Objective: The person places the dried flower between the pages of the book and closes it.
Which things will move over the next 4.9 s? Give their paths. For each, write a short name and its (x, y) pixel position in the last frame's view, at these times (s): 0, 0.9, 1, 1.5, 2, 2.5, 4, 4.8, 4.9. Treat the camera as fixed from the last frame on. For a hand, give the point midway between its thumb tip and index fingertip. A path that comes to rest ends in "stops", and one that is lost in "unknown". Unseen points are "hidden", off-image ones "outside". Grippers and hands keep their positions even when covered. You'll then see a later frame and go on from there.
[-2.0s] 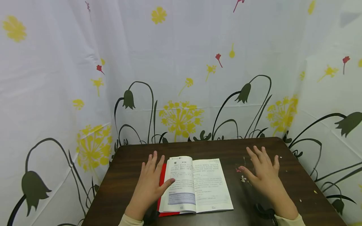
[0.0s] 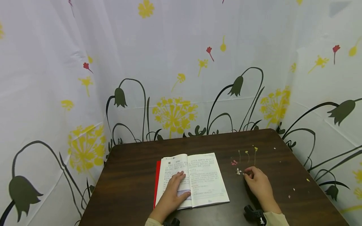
small white dried flower: (239, 171) (238, 172) (238, 171) (239, 170) (224, 167) (203, 166) (191, 174) stops
right hand: (237, 172) (231, 172) (231, 171) (231, 169) (217, 168) (196, 165) (187, 171) (201, 181) (204, 184)

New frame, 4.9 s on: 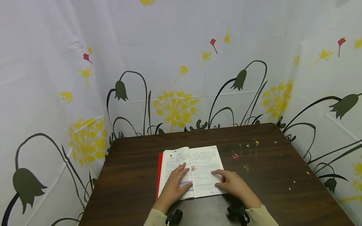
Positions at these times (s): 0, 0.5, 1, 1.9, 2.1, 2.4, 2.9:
right hand: (205, 177) (215, 180) (215, 180) (212, 179) (214, 181) (212, 180) (211, 179)

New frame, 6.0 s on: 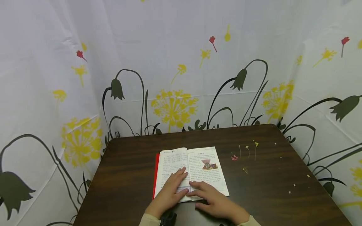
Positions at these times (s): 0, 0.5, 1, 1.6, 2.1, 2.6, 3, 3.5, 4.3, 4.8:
small yellow-green dried sprig: (245, 170) (245, 170) (245, 170) (245, 170) (243, 170) (242, 170) (242, 168) (241, 169) (238, 169) (228, 169)
right hand: (184, 199) (194, 190) (220, 172) (239, 171) (238, 172) (237, 173) (237, 170) (237, 169) (233, 168) (223, 168)

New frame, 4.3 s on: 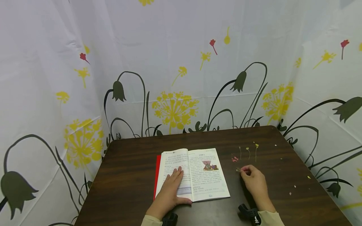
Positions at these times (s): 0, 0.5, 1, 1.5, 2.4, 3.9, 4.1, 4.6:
small yellow-green dried sprig: (238, 170) (229, 170) (210, 169) (194, 171) stops
right hand: (233, 169) (223, 169) (206, 169) (188, 168) (186, 172) (201, 180) (210, 181) (214, 183)

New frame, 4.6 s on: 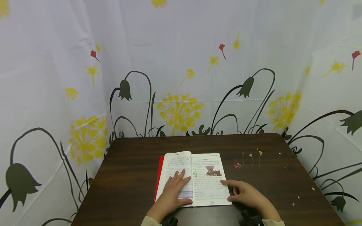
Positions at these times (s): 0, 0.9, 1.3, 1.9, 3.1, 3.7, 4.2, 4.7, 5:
right hand: (216, 188) (216, 188) (215, 186) (217, 183) (215, 179) (216, 168) (206, 174) unknown

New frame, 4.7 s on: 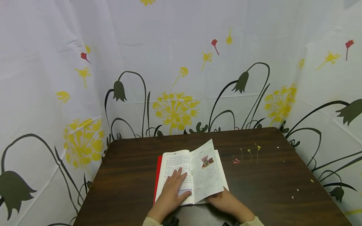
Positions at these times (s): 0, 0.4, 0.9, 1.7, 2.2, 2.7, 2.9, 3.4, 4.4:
left hand: (181, 181) (176, 179) (176, 178) (155, 170) (181, 183) (182, 184) stops

